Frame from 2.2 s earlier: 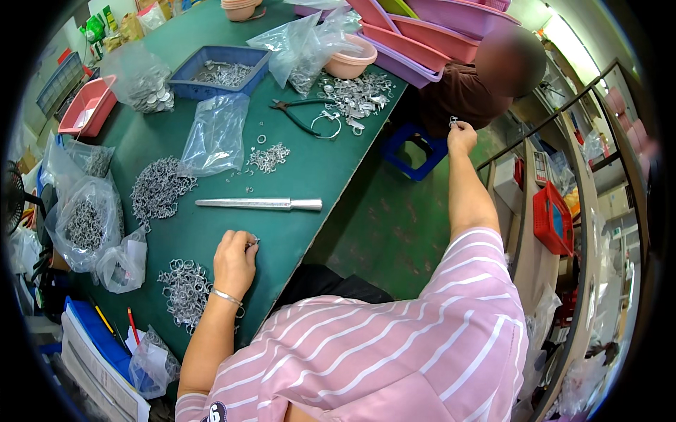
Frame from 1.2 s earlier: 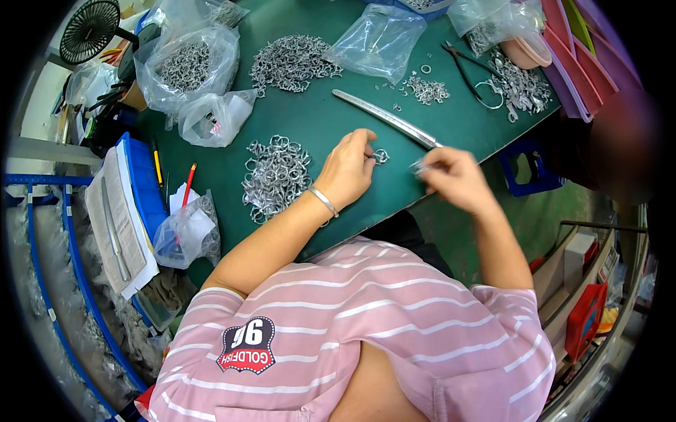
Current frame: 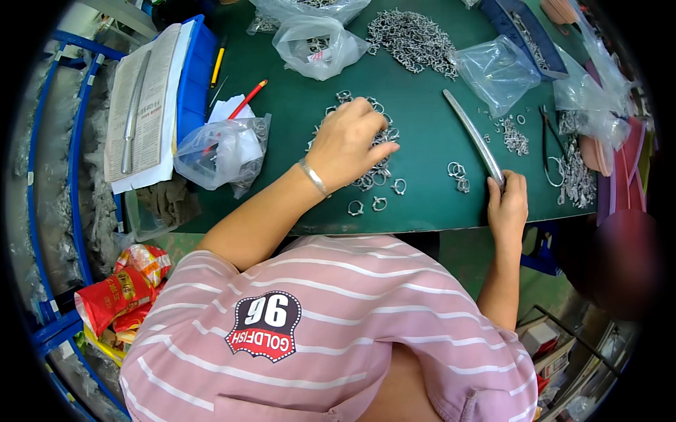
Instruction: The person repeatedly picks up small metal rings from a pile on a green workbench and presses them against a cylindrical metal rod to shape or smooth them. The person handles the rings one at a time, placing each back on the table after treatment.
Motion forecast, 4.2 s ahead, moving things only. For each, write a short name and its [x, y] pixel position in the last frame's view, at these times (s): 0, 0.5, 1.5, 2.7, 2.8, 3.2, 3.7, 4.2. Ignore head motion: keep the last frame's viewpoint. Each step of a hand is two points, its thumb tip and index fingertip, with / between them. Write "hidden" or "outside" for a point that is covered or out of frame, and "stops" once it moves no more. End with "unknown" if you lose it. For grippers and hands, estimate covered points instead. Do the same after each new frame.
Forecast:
tapered metal rod: [477, 138] [444, 146] [461, 144] [422, 159] [420, 159] [401, 167] [381, 176] [396, 168]
small silver ring: hidden hidden hidden [333, 110] [335, 111] [345, 112] [378, 170] [392, 166]
left hand: [388, 143]/[382, 127] [364, 140]/[365, 132] [366, 117]/[384, 120] [312, 105]/[332, 111] [314, 104]/[336, 108] [325, 107]/[342, 94] [376, 188]/[380, 154] [390, 189]/[397, 150]
right hand: [494, 180]/[503, 175] [456, 204]/[459, 196] [454, 210]/[457, 195] [433, 218]/[440, 195] [432, 218]/[439, 195] [425, 220]/[432, 194] [421, 223]/[427, 192] [428, 220]/[432, 191]

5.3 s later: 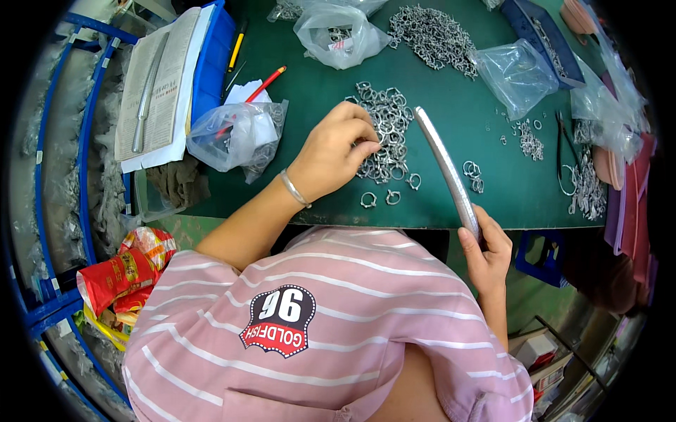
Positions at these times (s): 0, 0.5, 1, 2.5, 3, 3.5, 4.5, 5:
tapered metal rod: [451, 171] [437, 171] [430, 169] [383, 170] [420, 168] [478, 156] [453, 160] [428, 173]
small silver ring: hidden [352, 123] [354, 123] [389, 171] [360, 92] [398, 122] hidden hidden
small silver ring: [414, 181] [414, 181] [414, 181] [414, 181] [414, 181] [414, 181] [393, 123] [369, 104]
left hand: [375, 146]/[374, 140] [343, 117]/[358, 116] [341, 113]/[362, 111] [386, 192]/[394, 159] [359, 100]/[362, 77] [399, 128]/[405, 118] [374, 115]/[393, 121] [363, 111]/[375, 102]
right hand: [462, 228]/[473, 205] [450, 225]/[459, 200] [446, 223]/[455, 198] [425, 218]/[430, 185] [442, 226]/[442, 199] [477, 219]/[480, 195] [456, 219]/[461, 198] [445, 223]/[454, 198]

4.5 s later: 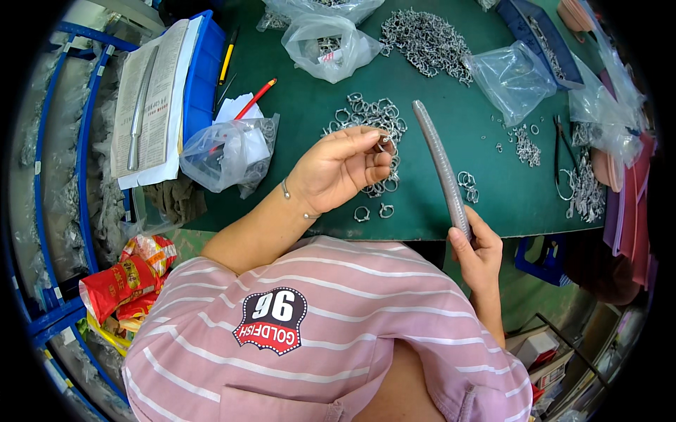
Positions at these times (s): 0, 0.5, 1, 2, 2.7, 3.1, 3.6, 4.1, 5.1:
tapered metal rod: [447, 171] [422, 186] [382, 182] [419, 169] [450, 163] [440, 162] [423, 168] [447, 151] [421, 155]
small silver ring: [383, 140] [360, 120] [388, 183] [422, 173] hidden hidden hidden hidden hidden
small silver ring: hidden hidden hidden hidden hidden [360, 134] [373, 122] [382, 124] hidden
left hand: [365, 130]/[384, 137] [354, 127]/[366, 117] [384, 205]/[393, 170] [420, 185]/[425, 165] [363, 129]/[362, 120] [355, 126]/[359, 123] [360, 124]/[373, 118] [370, 124]/[379, 121] [401, 165]/[403, 169]
right hand: [450, 231]/[455, 209] [439, 235]/[447, 210] [424, 228]/[431, 196] [437, 232]/[427, 204] [455, 222]/[462, 200] [446, 222]/[452, 199] [439, 227]/[444, 203] [449, 211]/[458, 182] [428, 182]/[431, 152]

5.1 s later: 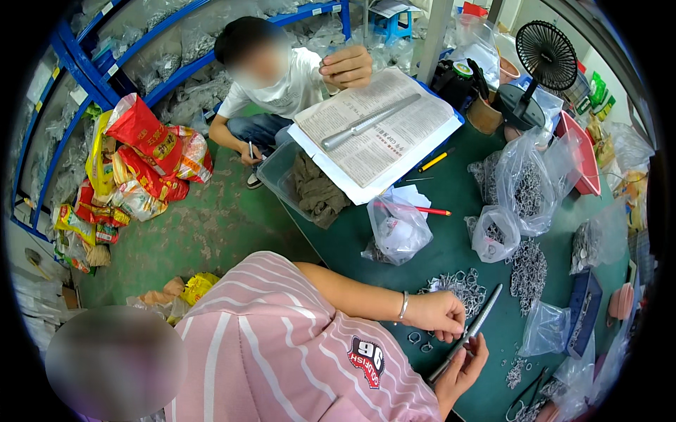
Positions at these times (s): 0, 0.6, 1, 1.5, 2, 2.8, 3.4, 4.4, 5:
small silver ring: hidden [476, 351] [470, 353] [472, 354] [474, 353] hidden hidden [470, 364] [463, 366]
left hand: [461, 330]/[457, 332] [459, 322]/[461, 318] [351, 112]/[346, 98] [338, 83]/[338, 81] [334, 83]/[334, 83] [412, 312]/[420, 306] [408, 298]/[414, 292] [392, 288]/[399, 285] [391, 286]/[398, 284]
right hand: [461, 350]/[477, 336] [480, 353]/[480, 351] [475, 357]/[477, 354] [477, 359]/[478, 354] [478, 356]/[480, 353] [485, 367]/[488, 361] [489, 379]/[496, 376] [468, 367]/[485, 367] [463, 367]/[478, 367]

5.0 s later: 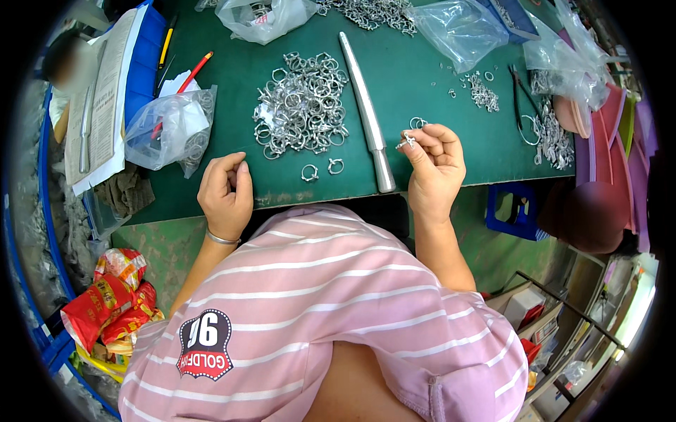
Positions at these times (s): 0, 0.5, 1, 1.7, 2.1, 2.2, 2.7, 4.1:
tapered metal rod: [368, 112] [368, 112] [368, 112] [365, 99] [344, 116] [336, 119] [309, 113] [308, 114]
small silver ring: [406, 141] [384, 154] [373, 159] [310, 84] [265, 63] [259, 59] [306, 108] [299, 106]
left hand: [241, 164]/[240, 155] [315, 161]/[316, 140] [367, 174]/[363, 152] [289, 77]/[298, 77] [247, 66]/[254, 65] [243, 66]/[248, 63] [296, 119]/[292, 76] [300, 126]/[299, 91]
right hand: [407, 143]/[425, 127] [386, 153]/[391, 141] [376, 159]/[396, 137] [375, 150]/[385, 124] [373, 178]/[375, 141] [371, 179]/[372, 140] [358, 174]/[352, 124] [371, 158]/[371, 123]

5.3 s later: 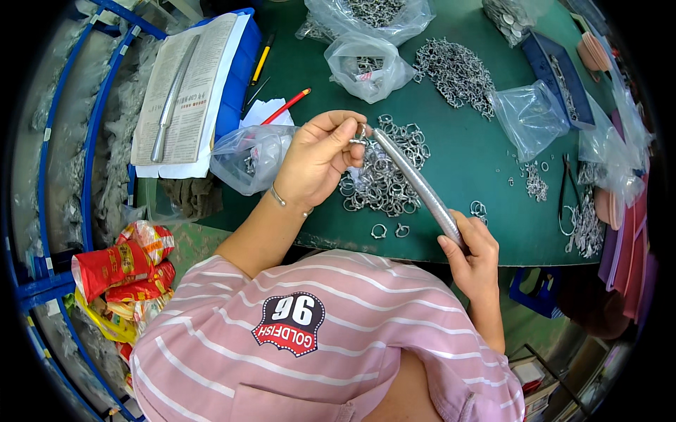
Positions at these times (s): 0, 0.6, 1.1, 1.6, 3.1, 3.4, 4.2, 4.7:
tapered metal rod: [425, 190] [422, 190] [431, 187] [433, 186] [376, 200] [376, 205] [478, 200] [460, 197]
small silver ring: [361, 135] [362, 125] [359, 123] [358, 122] [384, 205] [386, 209] hidden hidden
left hand: [345, 120]/[362, 118] [342, 118]/[371, 111] [336, 116]/[356, 121] [336, 117]/[361, 120] [380, 230]/[392, 194] [386, 229]/[395, 196] [382, 163]/[378, 154] [375, 154]/[379, 154]
right hand: [444, 238]/[452, 214] [443, 241]/[452, 215] [446, 237]/[456, 211] [446, 237]/[455, 212] [430, 241]/[435, 212] [433, 241]/[436, 212] [475, 251]/[490, 228] [462, 250]/[475, 225]

